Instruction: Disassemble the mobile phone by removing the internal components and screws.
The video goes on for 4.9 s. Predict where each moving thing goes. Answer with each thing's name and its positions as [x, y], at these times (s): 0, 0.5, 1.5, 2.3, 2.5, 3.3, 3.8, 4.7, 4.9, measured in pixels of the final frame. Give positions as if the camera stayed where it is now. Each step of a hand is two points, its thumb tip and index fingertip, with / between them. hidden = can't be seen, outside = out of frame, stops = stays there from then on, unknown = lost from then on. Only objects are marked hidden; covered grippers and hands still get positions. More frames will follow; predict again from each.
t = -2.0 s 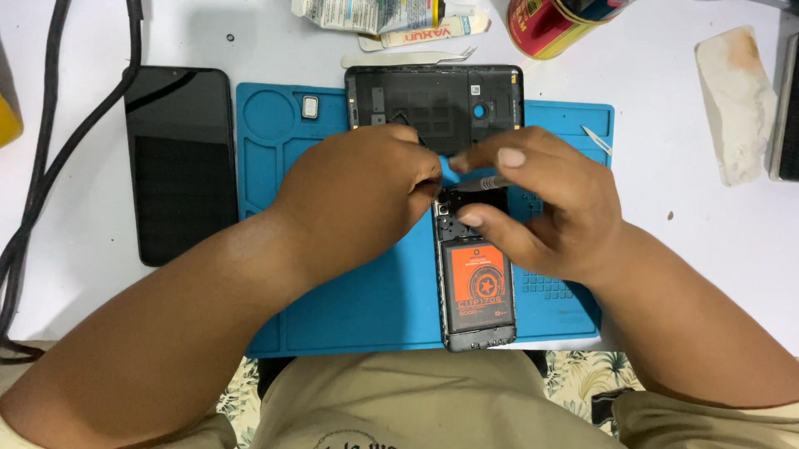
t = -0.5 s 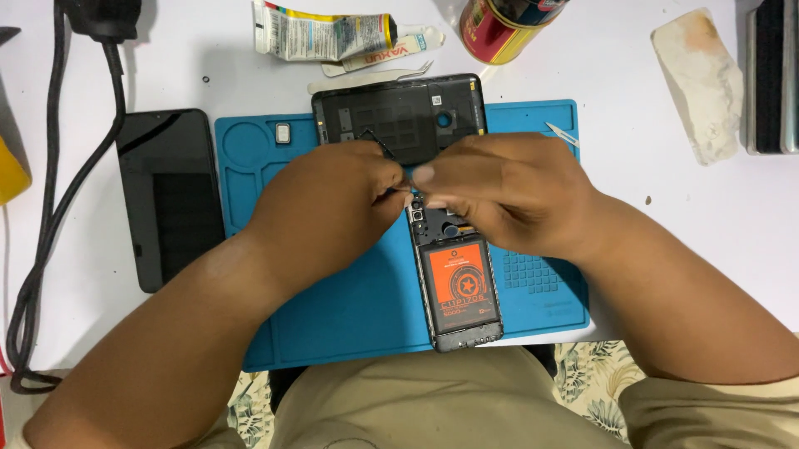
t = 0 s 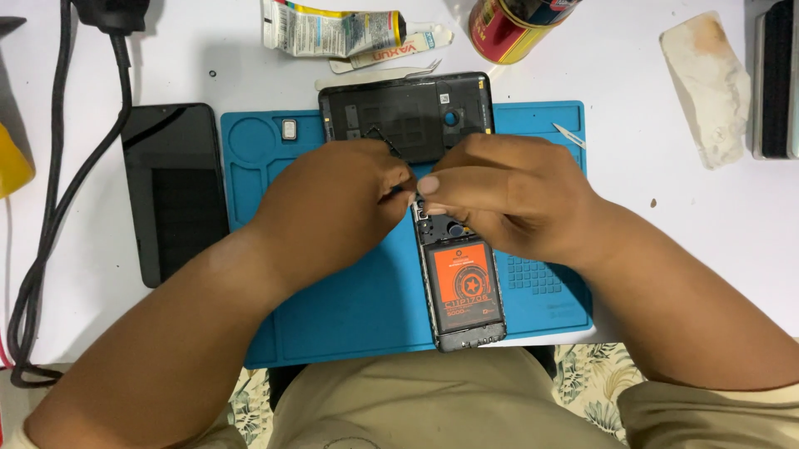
left hand: [401, 191]/[382, 216] [403, 195]/[395, 216] [403, 196]/[374, 227] [401, 194]/[366, 229] [400, 196]/[369, 229] [402, 197]/[377, 229] [400, 197]/[378, 228] [410, 192]/[378, 227] [410, 191]/[407, 205]
right hand: [440, 198]/[430, 188] [438, 202]/[435, 180] [438, 202]/[434, 188] [436, 199]/[438, 172] [438, 200]/[431, 187] [436, 201]/[437, 174] [440, 201]/[434, 178] [536, 202]/[510, 195] [535, 204]/[517, 198]

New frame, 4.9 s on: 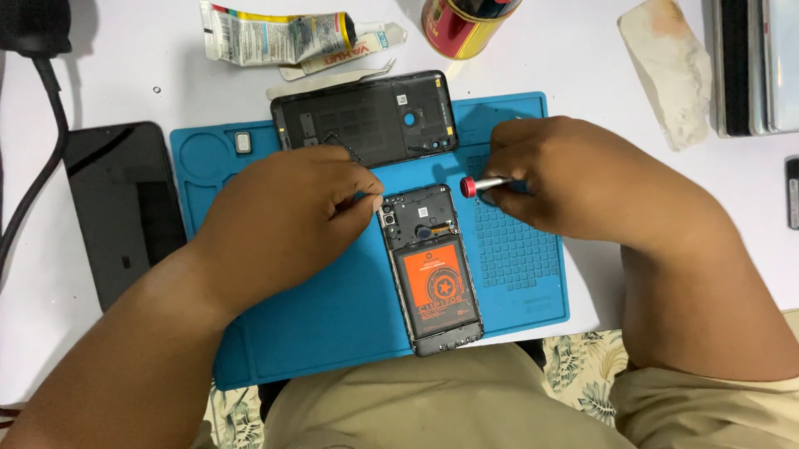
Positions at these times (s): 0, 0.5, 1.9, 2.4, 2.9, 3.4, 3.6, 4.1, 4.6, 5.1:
silver precision screwdriver with red cap: [492, 182] [474, 184] [543, 183] [545, 190] [545, 190] [544, 182] [534, 178] [433, 224] [426, 234] [417, 243]
left hand: [370, 198]/[371, 212] [370, 192]/[351, 214] [398, 199]/[404, 209] [397, 203]/[401, 220] [398, 204]/[402, 223] [391, 199]/[413, 210] [378, 178]/[389, 202] [372, 221]/[364, 208] [381, 239]/[366, 211] [384, 239]/[370, 214]
right hand: [500, 201]/[482, 196] [484, 201]/[492, 182] [520, 193]/[543, 134] [505, 204]/[627, 124] [506, 201]/[667, 135] [505, 185]/[677, 111] [499, 186]/[650, 99] [425, 241]/[436, 183] [422, 250]/[423, 196] [417, 261]/[404, 216]

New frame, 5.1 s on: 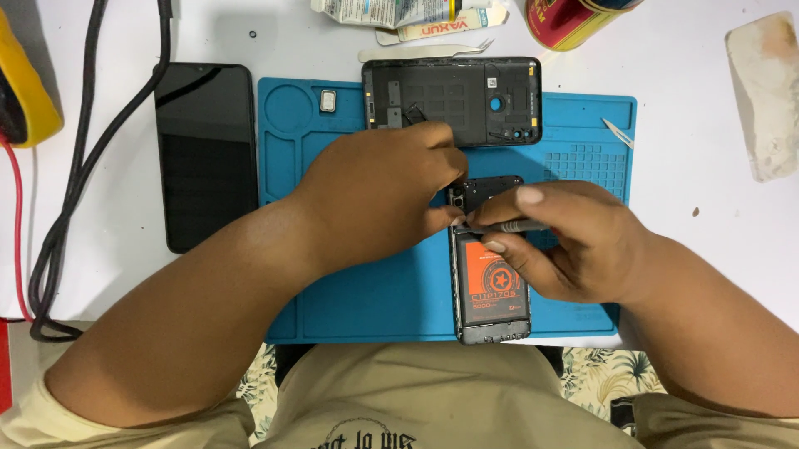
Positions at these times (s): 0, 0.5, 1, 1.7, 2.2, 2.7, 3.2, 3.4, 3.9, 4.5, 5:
right hand: [500, 245]/[521, 194] [488, 259]/[483, 248] [502, 255]/[480, 238] [503, 250]/[499, 217] [504, 251]/[489, 228] [485, 252]/[493, 227] [500, 260]/[479, 247] [487, 243]/[477, 249] [496, 236]/[479, 229] [496, 239]/[471, 245] [521, 247]/[504, 227]

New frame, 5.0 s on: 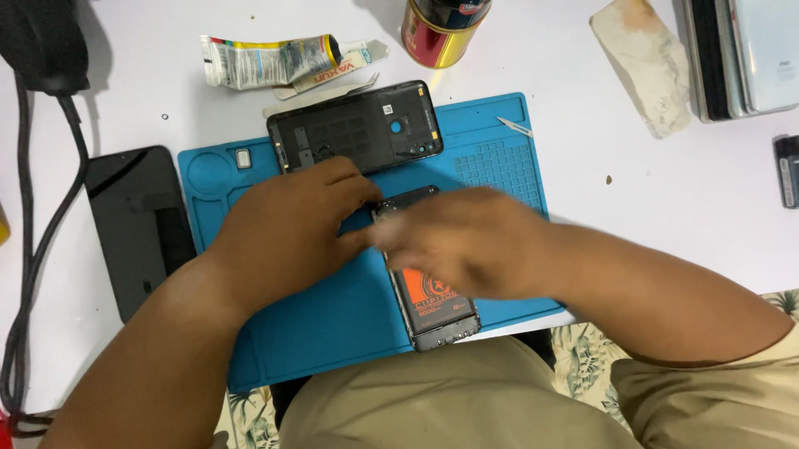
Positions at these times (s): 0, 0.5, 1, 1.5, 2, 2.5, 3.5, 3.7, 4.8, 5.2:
silver precision screwdriver with red cap: hidden [492, 165] [470, 195] [448, 194] [419, 217] [460, 182] [497, 177] [494, 177] stops
left hand: [381, 236]/[364, 211] [376, 233]/[375, 197] [380, 224]/[370, 204] [390, 227]/[388, 215] [395, 219]/[397, 238] [385, 205]/[385, 225] [369, 194]/[377, 229] [371, 196]/[376, 228] [374, 191]/[406, 211] [370, 184]/[405, 207]
right hand: [409, 255]/[383, 241] [485, 185]/[479, 183] [482, 208]/[482, 206] [458, 204]/[467, 195] [412, 216]/[418, 216] [448, 191]/[434, 198] [501, 182]/[586, 97] [497, 180]/[577, 100] [493, 175]/[564, 126] [493, 174]/[563, 121]

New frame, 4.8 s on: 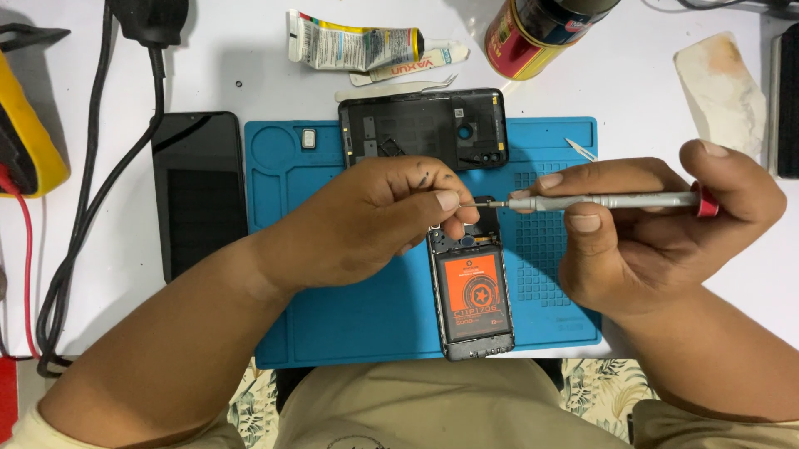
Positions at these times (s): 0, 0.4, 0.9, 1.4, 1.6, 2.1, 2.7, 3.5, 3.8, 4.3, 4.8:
silver precision screwdriver with red cap: [592, 202] [593, 202] [575, 202] [512, 216] [500, 214] [495, 213] [494, 211] [494, 216] [494, 215] [494, 216] [491, 223]
left hand: [453, 195]/[476, 219] [451, 187]/[476, 216] [426, 174]/[427, 191] [424, 220]/[426, 205] [421, 224]/[426, 204] [420, 226]/[426, 204] [422, 228]/[427, 201] stops
right hand: [590, 201]/[692, 165] [591, 199]/[698, 160] [574, 199]/[655, 154] [502, 218]/[533, 173] [491, 217]/[516, 174] [485, 216]/[507, 175] [484, 215]/[506, 174] [483, 220]/[501, 174] [484, 219]/[504, 175] [484, 220]/[503, 173] [484, 231]/[499, 189]

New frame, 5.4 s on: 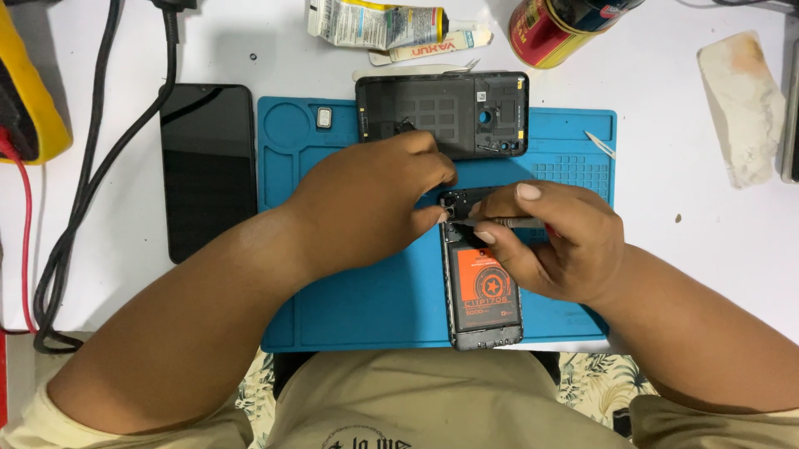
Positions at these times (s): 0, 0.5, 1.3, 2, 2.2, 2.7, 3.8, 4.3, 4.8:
silver precision screwdriver with red cap: [509, 223] [493, 227] [491, 223] [477, 223] hidden hidden [488, 219] hidden hidden
left hand: [439, 218]/[443, 190] [440, 214]/[448, 195] [437, 215]/[449, 200] [445, 212]/[450, 207] [446, 211]/[449, 203] stops
right hand: [488, 229]/[520, 193] [480, 240]/[502, 205] [469, 232]/[492, 194] [472, 234]/[468, 198] [457, 236]/[468, 200] [464, 241]/[464, 222] [497, 230]/[485, 191] [486, 239]/[482, 211] [485, 238]/[481, 211]

